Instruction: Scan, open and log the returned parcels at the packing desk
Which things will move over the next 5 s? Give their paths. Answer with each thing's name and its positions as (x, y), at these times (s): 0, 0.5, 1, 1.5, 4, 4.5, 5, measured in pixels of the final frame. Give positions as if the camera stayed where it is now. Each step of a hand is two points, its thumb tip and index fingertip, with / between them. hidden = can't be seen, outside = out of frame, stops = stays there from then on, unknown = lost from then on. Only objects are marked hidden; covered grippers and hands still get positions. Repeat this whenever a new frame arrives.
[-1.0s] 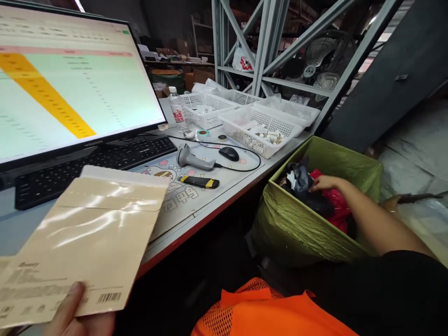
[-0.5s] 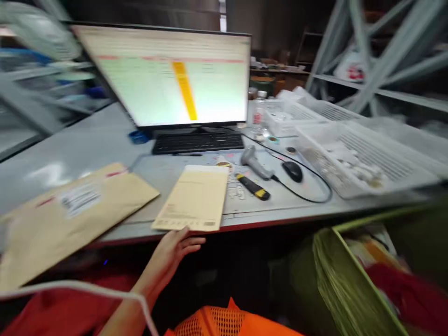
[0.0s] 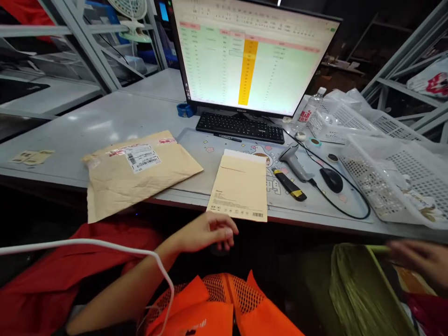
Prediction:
flat tan envelope with white flap: (240, 185) (224, 172) (223, 168) (223, 171) hidden hidden hidden
padded mailer with shipping label: (139, 170) (139, 170) (139, 170) (139, 170) (181, 180) (206, 189) (206, 189)
gray handheld barcode scanner: (295, 163) (291, 156) (267, 173) (291, 155) (296, 164) (293, 156) hidden
left hand: (236, 229)/(235, 232) (231, 201)/(221, 179) (225, 198)/(219, 175) (222, 199)/(217, 176) (174, 211)/(184, 191) (227, 220)/(232, 191) (247, 227)/(253, 209)
right hand: (389, 227)/(386, 233) (284, 167)/(295, 159) (274, 187)/(276, 184) (286, 160)/(295, 155) (383, 211)/(386, 200) (286, 167)/(298, 158) unknown

